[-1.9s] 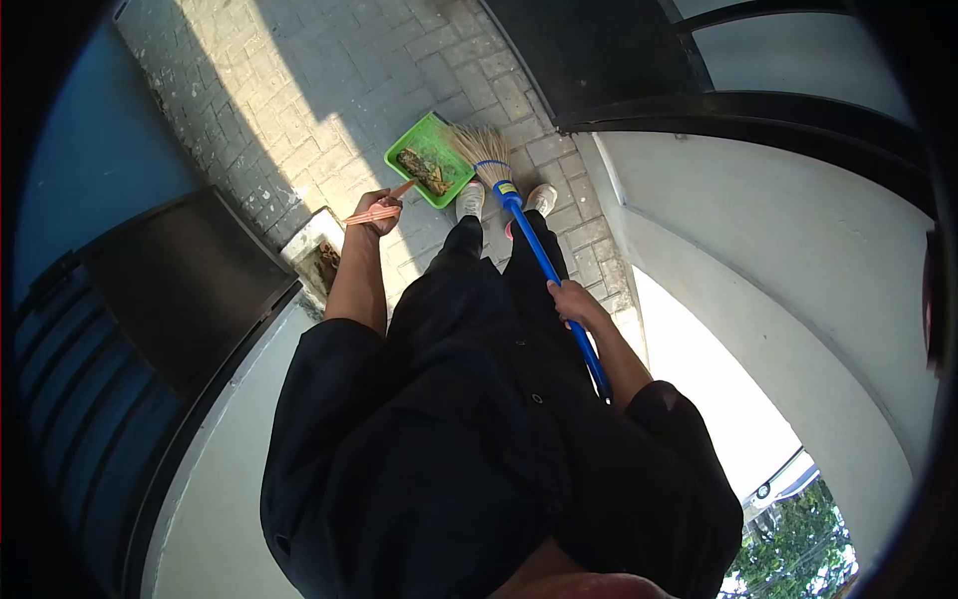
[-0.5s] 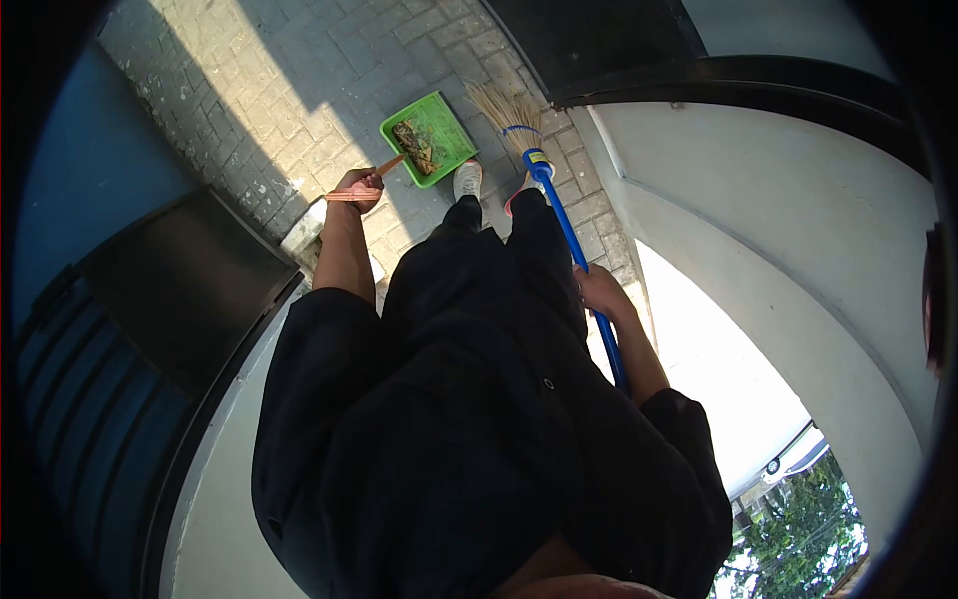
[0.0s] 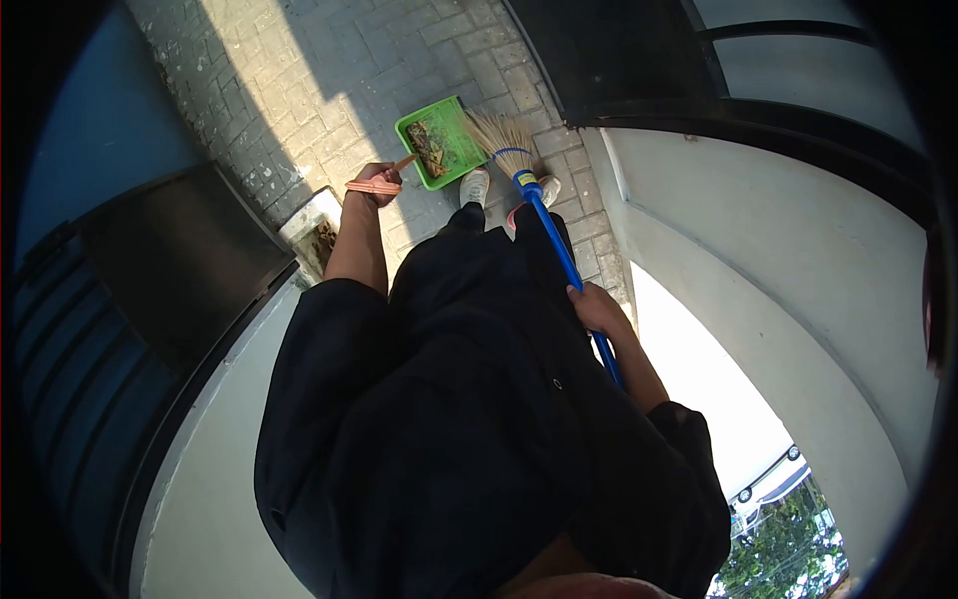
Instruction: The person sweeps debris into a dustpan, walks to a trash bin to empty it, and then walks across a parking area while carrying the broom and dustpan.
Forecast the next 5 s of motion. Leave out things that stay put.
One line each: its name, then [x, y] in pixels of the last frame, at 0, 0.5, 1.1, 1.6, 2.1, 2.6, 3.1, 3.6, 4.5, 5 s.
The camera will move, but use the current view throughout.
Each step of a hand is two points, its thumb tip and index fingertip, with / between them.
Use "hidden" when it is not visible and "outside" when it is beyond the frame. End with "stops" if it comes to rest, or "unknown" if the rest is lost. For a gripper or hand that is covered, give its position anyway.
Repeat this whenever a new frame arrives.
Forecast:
green dustpan with orange handle: [439, 145] [371, 159] [237, 137] [191, 55] [180, 27] [174, 11] hidden hidden outside hidden
straw broom with blue handle: [548, 228] [495, 141] outside outside outside hidden hidden hidden hidden hidden
left hand: [393, 162]/[395, 168] [332, 193]/[347, 194] [231, 170]/[231, 178] [181, 88]/[181, 89] [176, 44]/[176, 41] [168, 26]/[164, 29] unknown
right hand: [573, 288]/[582, 309] [533, 198]/[548, 201] outside outside outside unknown

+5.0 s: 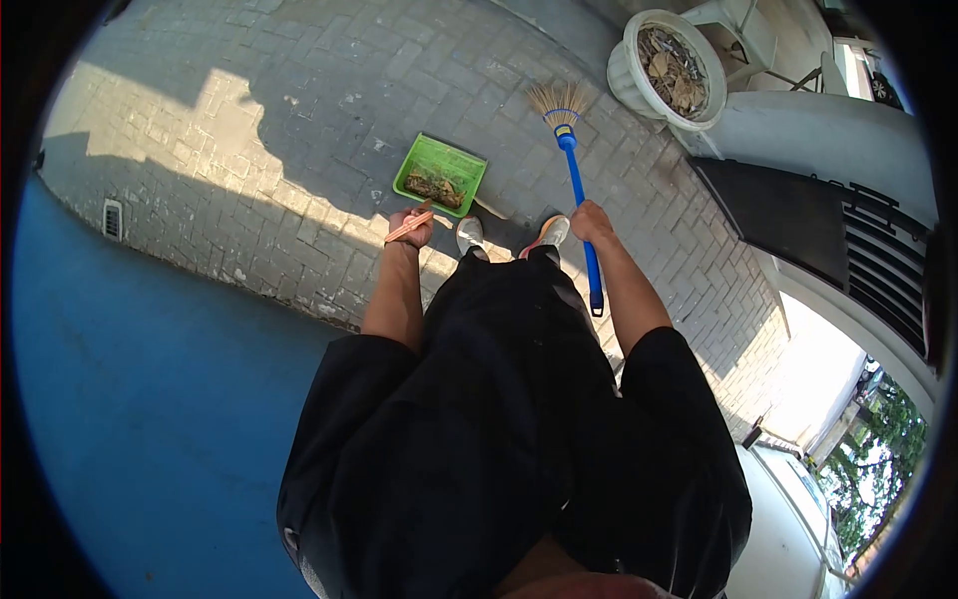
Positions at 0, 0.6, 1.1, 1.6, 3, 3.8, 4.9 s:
green dustpan with orange handle: [439, 177] [417, 178] [349, 108] [297, 31] [268, 30] [192, 36] [112, 63]
straw broom with blue handle: [576, 183] [573, 193] [523, 59] outside outside outside hidden
left hand: [410, 206]/[416, 203] [384, 199]/[378, 204] [343, 156]/[351, 151] [272, 81]/[278, 77] [255, 53]/[253, 57] [190, 46]/[191, 45] [112, 73]/[111, 72]
right hand: [575, 210]/[583, 214] [585, 224]/[594, 239] [546, 78]/[559, 88] outside outside outside unknown

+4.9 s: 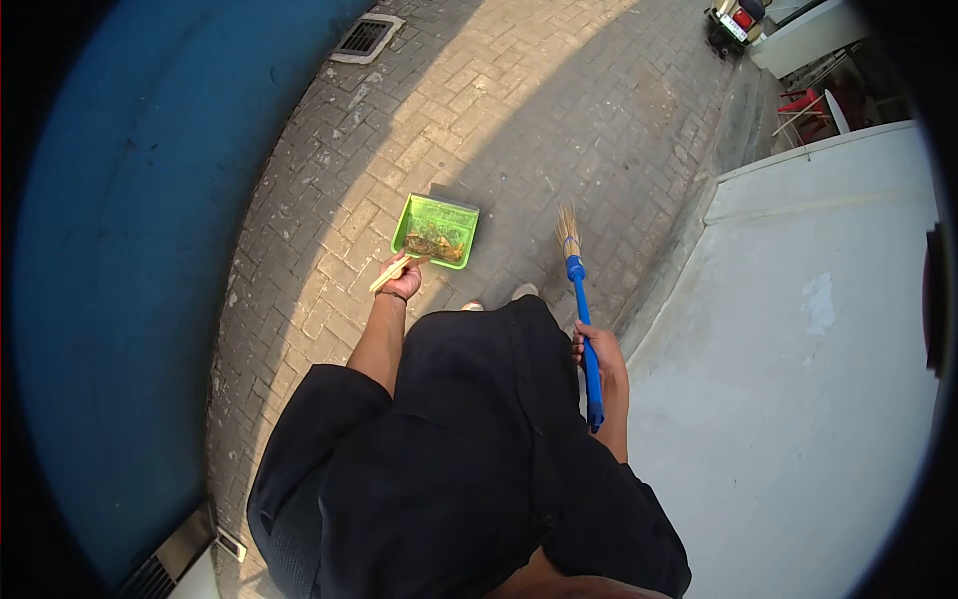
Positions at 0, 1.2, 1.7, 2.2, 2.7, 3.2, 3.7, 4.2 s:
green dustpan with orange handle: [434, 234] [398, 113] [394, 113] [396, 116] [400, 117] [400, 118] [402, 117] [408, 120]
straw broom with blue handle: [582, 307] [485, 56] [480, 55] [503, 38] [503, 51] [493, 55] [498, 53] [478, 67]
left hand: [399, 249]/[394, 259] [380, 143]/[387, 142] [381, 147]/[382, 145] [380, 148]/[382, 149] [381, 148]/[383, 148] [380, 148]/[383, 148] [382, 143]/[389, 143] [376, 156]/[378, 155]
right hand: [578, 320]/[581, 333] [508, 66]/[514, 67] [504, 63]/[503, 60] [529, 43]/[535, 46] [532, 54]/[538, 56] [518, 63]/[518, 60] [533, 52]/[535, 52] [504, 67]/[512, 72]

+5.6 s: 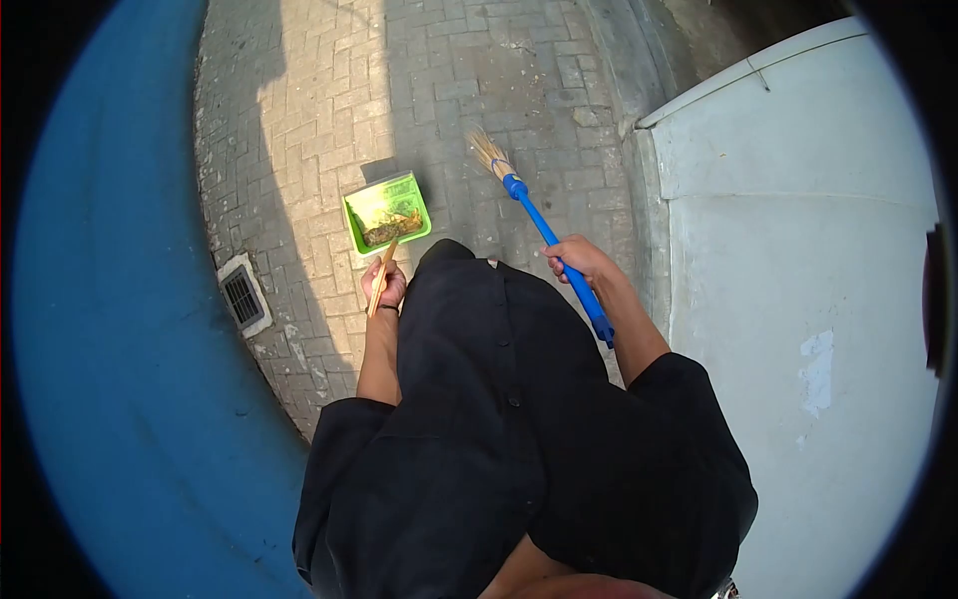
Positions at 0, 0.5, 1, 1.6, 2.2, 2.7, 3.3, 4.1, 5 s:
green dustpan with orange handle: [386, 214] [504, 63] [562, 49] [573, 87] [567, 120] [567, 134] [570, 142] stops
straw broom with blue handle: [540, 225] [598, 50] [618, 45] [640, 23] [654, 90] [675, 101] [676, 125] stops
left hand: [376, 256]/[380, 258] [489, 96]/[486, 99] [570, 79]/[572, 83] [578, 112]/[586, 114] [575, 146]/[582, 143] [579, 153]/[578, 147] stops
right hand: [542, 249]/[554, 256] [597, 58]/[600, 64] [628, 63]/[629, 63] [659, 36]/[657, 37] [685, 104]/[684, 101] [708, 111]/[709, 106] [705, 136]/[705, 131] [701, 137]/[701, 130] [701, 131]/[700, 125]

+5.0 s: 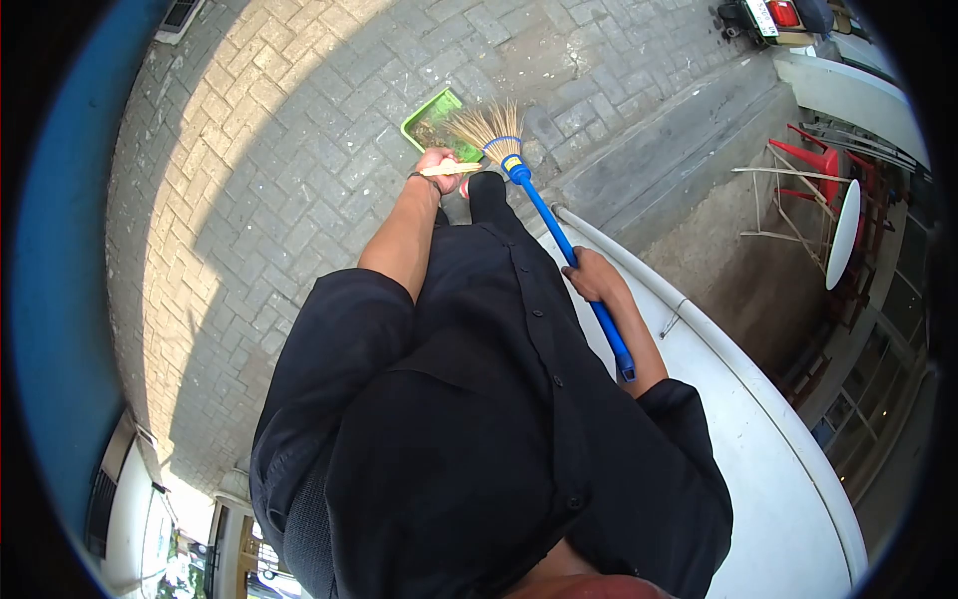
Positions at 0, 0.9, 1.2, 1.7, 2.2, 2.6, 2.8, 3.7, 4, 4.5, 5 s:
green dustpan with orange handle: [443, 130] outside outside outside hidden outside outside outside outside outside hidden
straw broom with blue handle: [552, 225] [595, 148] [607, 28] outside outside outside outside outside outside hidden hidden
left hand: [450, 148]/[449, 151] [380, 49]/[370, 59] outside outside unknown
right hand: [568, 267]/[578, 263] [609, 174]/[608, 181] [616, 23]/[616, 31] outside outside outside outside outside outside unknown

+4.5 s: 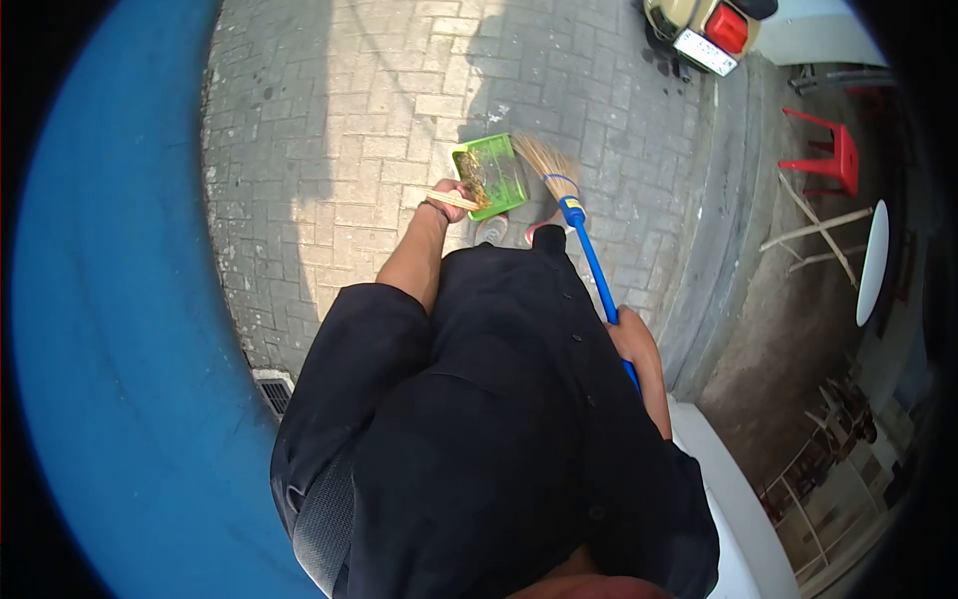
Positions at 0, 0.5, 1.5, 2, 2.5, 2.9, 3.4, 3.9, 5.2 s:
green dustpan with orange handle: [489, 178] [407, 153] outside outside hidden hidden hidden hidden hidden
straw broom with blue handle: [591, 258] [594, 168] outside outside hidden hidden hidden hidden hidden
left hand: [463, 182]/[469, 183] [405, 161]/[408, 165] outside outside unknown
right hand: [607, 321]/[620, 322] [609, 210]/[616, 220] outside outside unknown

